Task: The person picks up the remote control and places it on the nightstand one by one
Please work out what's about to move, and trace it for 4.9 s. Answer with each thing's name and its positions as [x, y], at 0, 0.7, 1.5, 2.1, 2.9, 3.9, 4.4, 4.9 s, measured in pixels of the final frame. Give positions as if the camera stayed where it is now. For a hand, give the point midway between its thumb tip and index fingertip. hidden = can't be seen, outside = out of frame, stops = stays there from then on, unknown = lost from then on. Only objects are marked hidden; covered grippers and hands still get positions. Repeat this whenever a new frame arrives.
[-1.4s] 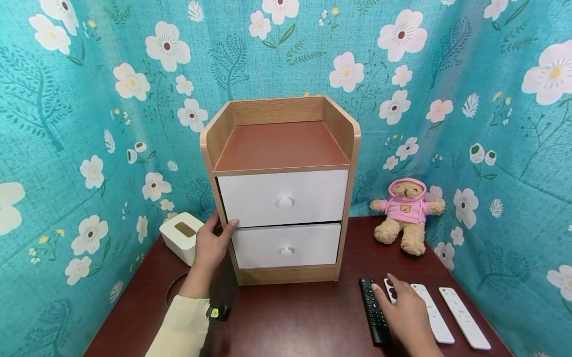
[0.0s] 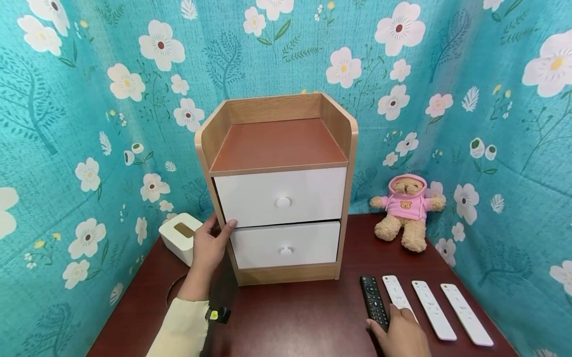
black remote control: [375, 307] [374, 307] [373, 308] [374, 308] [381, 292] [331, 223] [262, 160] [239, 153]
right hand: [386, 317] [384, 325] [384, 330] [388, 328] [395, 304] [348, 239] [276, 171] [245, 160]

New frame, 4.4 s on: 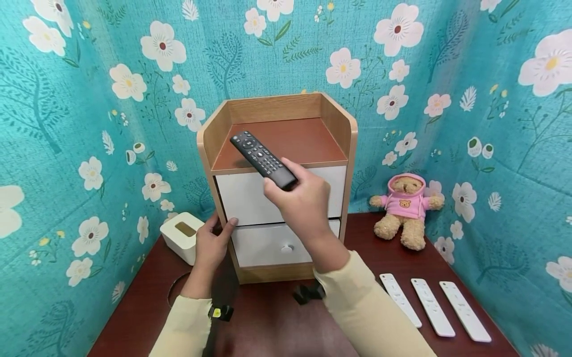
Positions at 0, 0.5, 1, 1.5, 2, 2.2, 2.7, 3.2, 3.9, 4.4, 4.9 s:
black remote control: [263, 160] [240, 152] [236, 154] stops
right hand: [277, 170] [246, 159] [241, 166] [233, 171] [259, 193] [287, 224] [349, 258] [397, 285] [410, 303] [412, 305] [412, 308]

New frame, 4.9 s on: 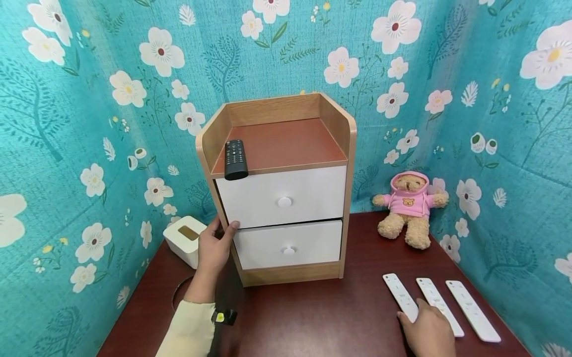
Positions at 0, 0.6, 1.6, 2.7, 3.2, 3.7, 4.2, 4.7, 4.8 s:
white remote control: [401, 298] [401, 298] [364, 247] [268, 148] [261, 148] [261, 152] stops
right hand: [417, 309] [411, 311] [376, 260] [278, 160] [271, 161] [268, 158] [304, 196] [377, 253] [391, 262]

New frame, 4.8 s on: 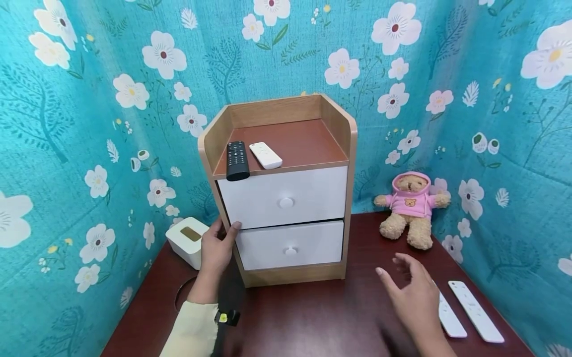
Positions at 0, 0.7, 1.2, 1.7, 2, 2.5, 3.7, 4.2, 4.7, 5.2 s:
white remote control: [447, 312] [438, 301] [438, 302] [437, 302] [425, 293] [407, 266] [308, 160] [292, 149] stops
right hand: [392, 262] [448, 309] [454, 321] [453, 320] [438, 307] [416, 277] [317, 164] [303, 154] [302, 158] [341, 222]

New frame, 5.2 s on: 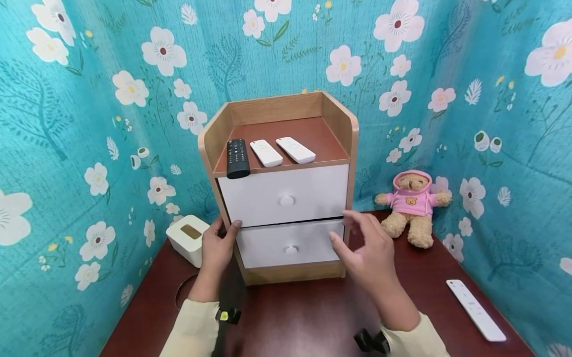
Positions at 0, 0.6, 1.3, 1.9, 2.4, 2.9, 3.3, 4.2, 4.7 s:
white remote control: [476, 309] [476, 309] [473, 307] [473, 307] [465, 294] [458, 281] [453, 272] [359, 166] [329, 143]
right hand: [342, 221] [427, 275] [495, 319] [493, 329] unknown

